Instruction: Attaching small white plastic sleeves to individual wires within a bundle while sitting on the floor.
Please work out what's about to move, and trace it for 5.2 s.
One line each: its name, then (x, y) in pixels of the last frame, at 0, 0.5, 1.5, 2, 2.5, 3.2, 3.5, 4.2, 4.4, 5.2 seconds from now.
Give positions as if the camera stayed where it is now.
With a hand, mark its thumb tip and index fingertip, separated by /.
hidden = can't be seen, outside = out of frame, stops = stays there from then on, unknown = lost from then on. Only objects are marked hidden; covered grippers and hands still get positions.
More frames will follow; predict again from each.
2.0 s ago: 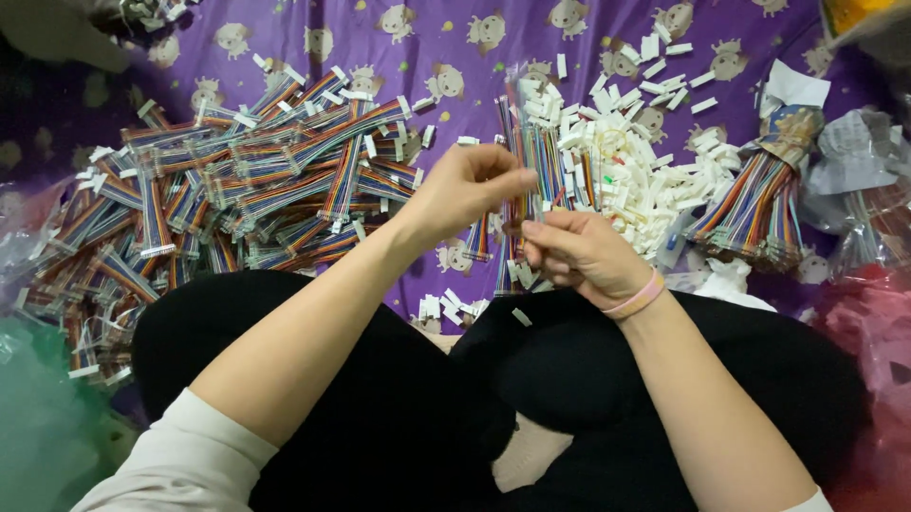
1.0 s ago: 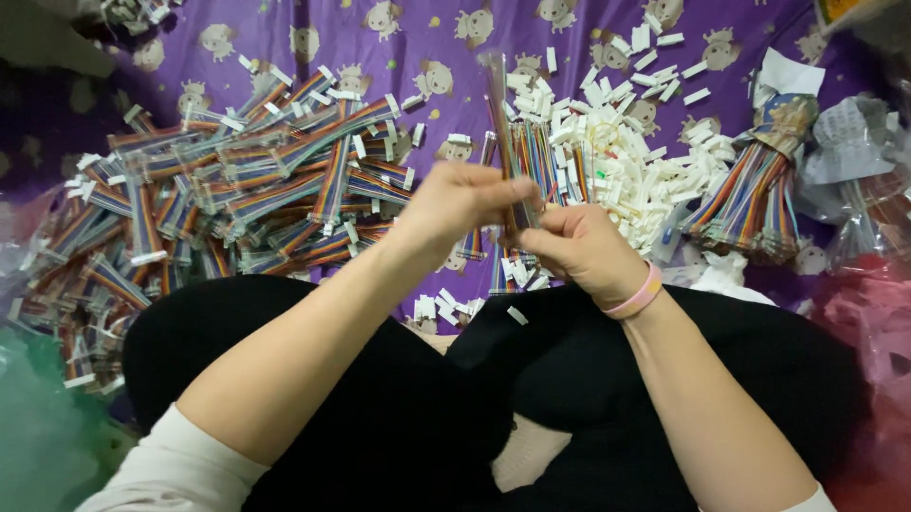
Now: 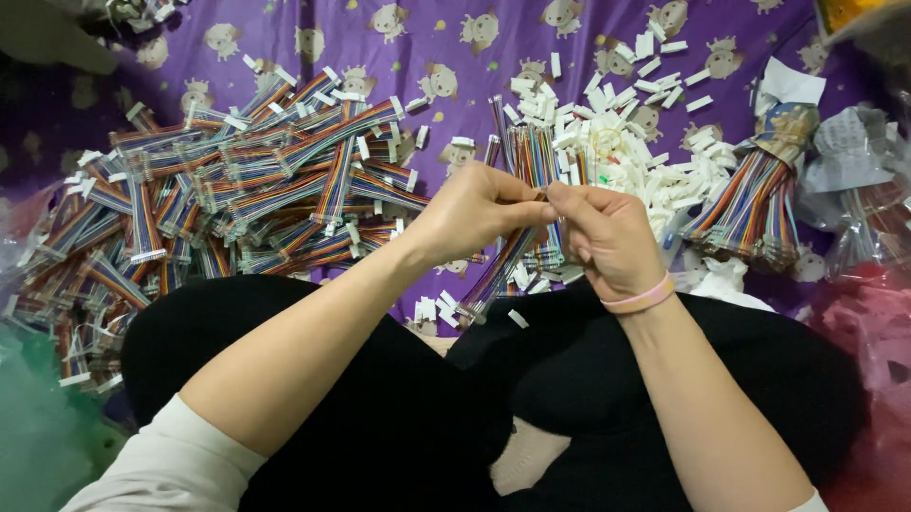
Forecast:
rainbow ribbon cable: (505, 259) (510, 261) (493, 250) (505, 202) (483, 247) (464, 235) (459, 236) (454, 236) (451, 240) (451, 243)
small white plastic connector: hidden hidden hidden (567, 212) (550, 204) (555, 205) (553, 208) (544, 221) (540, 220) (536, 222)
left hand: (547, 211)/(540, 225) (546, 228)/(532, 234) (552, 211)/(550, 218) (533, 179)/(537, 191) (546, 232)/(553, 235) (543, 215)/(547, 218) (529, 226)/(531, 229) (518, 236)/(519, 238) stops
right hand: (555, 187)/(543, 202) (562, 183)/(541, 200) (576, 169)/(547, 198) (565, 218)/(554, 172) (563, 195)/(549, 188) (552, 215)/(544, 195) (567, 209)/(552, 197) (555, 221)/(542, 206) (549, 222)/(538, 208) (542, 224)/(535, 212)

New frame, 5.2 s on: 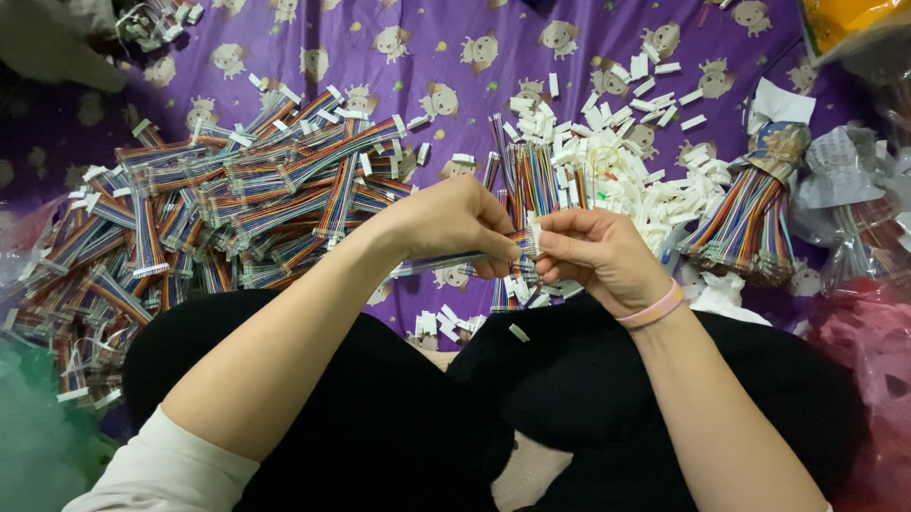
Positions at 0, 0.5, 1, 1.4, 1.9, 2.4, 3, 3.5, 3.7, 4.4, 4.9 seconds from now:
rainbow ribbon cable: (453, 259) (454, 263) (478, 254) (496, 228) (497, 232) (495, 237) (410, 192) (343, 156) stops
rainbow ribbon cable: (490, 174) (490, 174) (490, 174) (490, 174) (490, 174) (490, 174) (490, 174) (499, 182) (513, 190) (533, 163) (504, 173)
small white plastic connector: (537, 238) (525, 244) (527, 247) (541, 226) (535, 228) (531, 226) hidden hidden hidden (382, 207) (382, 207)
left hand: (519, 255)/(515, 255) (515, 257)/(509, 262) (514, 256)/(504, 272) (522, 234)/(507, 247) (519, 236)/(505, 248) (512, 234)/(500, 257) (399, 175)/(389, 166) (499, 192)/(488, 199) (515, 194)/(506, 201) (537, 210)/(532, 229) (521, 148)/(520, 170)
right hand: (542, 240)/(535, 228) (525, 246)/(523, 239) (523, 248)/(526, 238) (539, 226)/(542, 219) (536, 230)/(533, 223) (528, 233)/(528, 227) (572, 198)/(565, 198) (545, 215)/(531, 216) (506, 255)/(494, 268) (526, 240)/(529, 245) (515, 251)/(522, 259)

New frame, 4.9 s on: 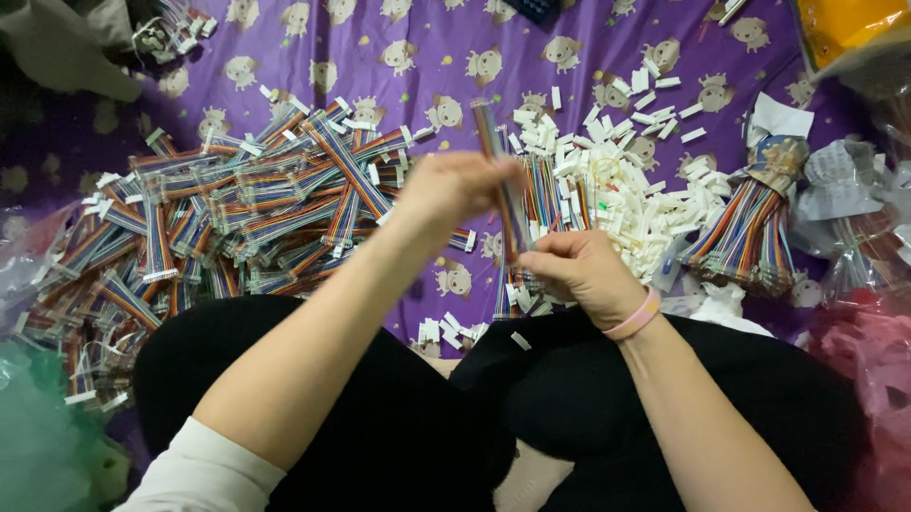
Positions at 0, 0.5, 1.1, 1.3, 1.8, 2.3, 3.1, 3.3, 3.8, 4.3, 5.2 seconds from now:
rainbow ribbon cable: (504, 185) (505, 281) (505, 282) (504, 280) (502, 281) (501, 282) (498, 280) (498, 281) (499, 282) (490, 268) (497, 261)
left hand: (521, 159)/(520, 181) (548, 234)/(546, 238) (549, 245)/(544, 248) (546, 241)/(541, 243) (543, 245)/(539, 246) (545, 244)/(541, 245) (535, 245)/(528, 247) (545, 249)/(539, 250) (536, 245)/(531, 248) (548, 226)/(548, 227) (553, 232)/(555, 235)
right hand: (515, 260)/(522, 268) (554, 205)/(544, 223) (556, 204)/(562, 242) (563, 200)/(564, 245) (563, 197)/(538, 228) (561, 199)/(568, 261) (561, 208)/(551, 261) (557, 203)/(539, 239) (548, 193)/(552, 264) (572, 206)/(567, 249) (579, 189)/(569, 235)

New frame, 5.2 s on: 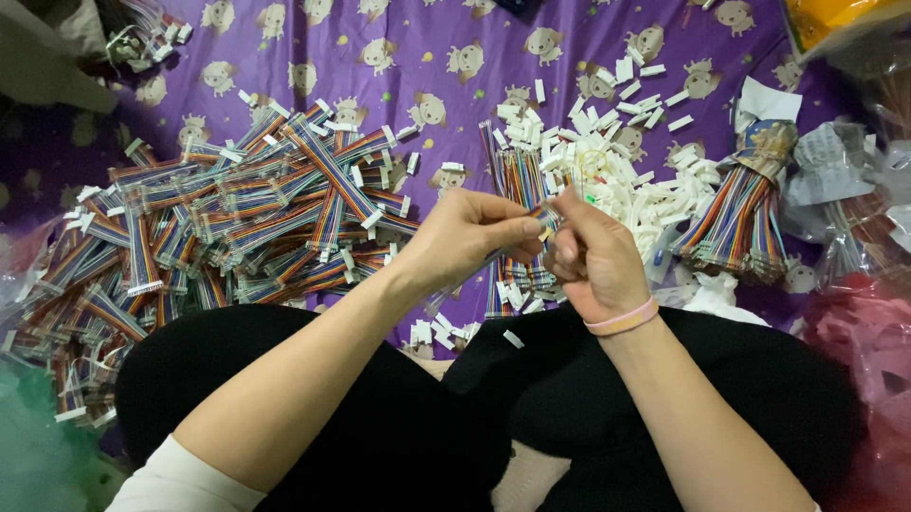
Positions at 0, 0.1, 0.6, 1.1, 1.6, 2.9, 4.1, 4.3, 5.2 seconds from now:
rainbow ribbon cable: (481, 262) (476, 247) (459, 261) (456, 261) (446, 259) (446, 261) (476, 245) (487, 232) (307, 194)
small white plastic connector: hidden (567, 230) (531, 227) (543, 228) (539, 230) (521, 241) (519, 233) (526, 230) (371, 168)
left hand: (541, 228)/(544, 230) (533, 211)/(537, 215) (524, 244)/(527, 238) (529, 247)/(535, 241) (515, 254)/(514, 252) (505, 260)/(502, 259) (507, 243)/(505, 264) (514, 236)/(502, 249) (507, 257)/(478, 246)
right hand: (565, 183)/(557, 230) (571, 209)/(555, 188) (544, 226)/(533, 209) (541, 241)/(527, 220) (552, 231)/(537, 220) (530, 244)/(521, 233) (515, 236)/(518, 230) (526, 231)/(529, 224) (515, 276)/(526, 294)

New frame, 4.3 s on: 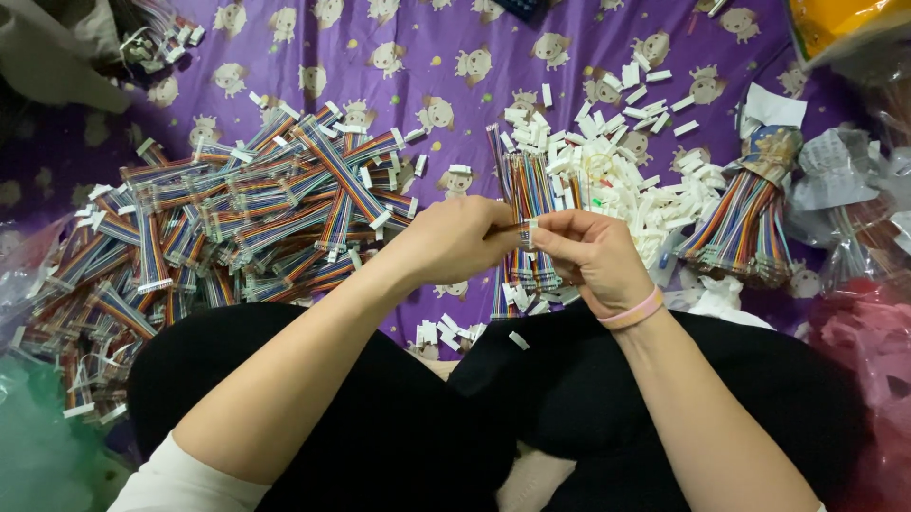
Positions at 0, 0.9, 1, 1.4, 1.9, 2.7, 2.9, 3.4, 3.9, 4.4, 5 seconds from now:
rainbow ribbon cable: (495, 235) (317, 196) stops
rainbow ribbon cable: hidden (498, 245) (501, 241) (500, 231) (537, 180) (519, 172) (488, 192) (499, 279) (500, 283) (496, 282) (497, 263)
small white plastic connector: (532, 233) (380, 170) stops
left hand: (522, 239)/(509, 252) (512, 260)/(484, 249) (512, 259)/(487, 250) (508, 234)/(492, 242) (524, 186)/(508, 195) (541, 195)/(542, 216) (479, 126)/(492, 133) (544, 234)/(546, 235) (537, 236)/(534, 239) (541, 236)/(540, 241) (551, 223)/(553, 226)
right hand: (533, 235)/(535, 227) (521, 279)/(532, 297) (524, 276)/(530, 293) (515, 266)/(520, 282) (524, 242)/(528, 253) (523, 255)/(525, 263) (511, 271)/(513, 281) (554, 206)/(542, 213) (553, 187)/(530, 227) (552, 205)/(542, 218) (564, 189)/(556, 217)

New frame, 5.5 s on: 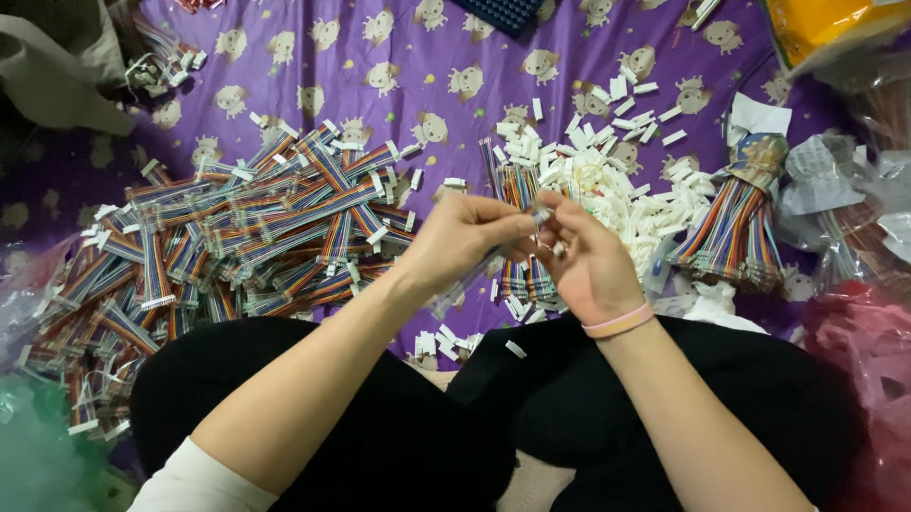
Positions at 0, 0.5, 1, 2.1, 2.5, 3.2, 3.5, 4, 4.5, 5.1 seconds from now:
rainbow ribbon cable: (481, 265) (461, 268) (452, 276) (449, 278) (445, 275) (446, 274) (443, 282) (451, 270) (476, 268) (490, 247)
small white plastic connector: (558, 249) (533, 227) (531, 255) (527, 258) (526, 255) (521, 254) (518, 256) (519, 248) (514, 258) (519, 244)
left hand: (535, 219)/(540, 225) (525, 242)/(528, 244) (521, 268)/(521, 269) (513, 271)/(511, 271) (510, 272)/(509, 272) (510, 270)/(505, 269) (508, 270)/(504, 271) (503, 258)/(502, 273) (506, 269)/(501, 283) (505, 258)/(495, 269)
right hand: (558, 210)/(542, 198) (534, 242)/(526, 217) (521, 270)/(509, 241) (534, 264)/(518, 243) (534, 256)/(515, 238) (526, 255)/(513, 238) (521, 258)/(513, 241) (519, 255)/(516, 242) (512, 261)/(509, 249) (520, 246)/(518, 236)

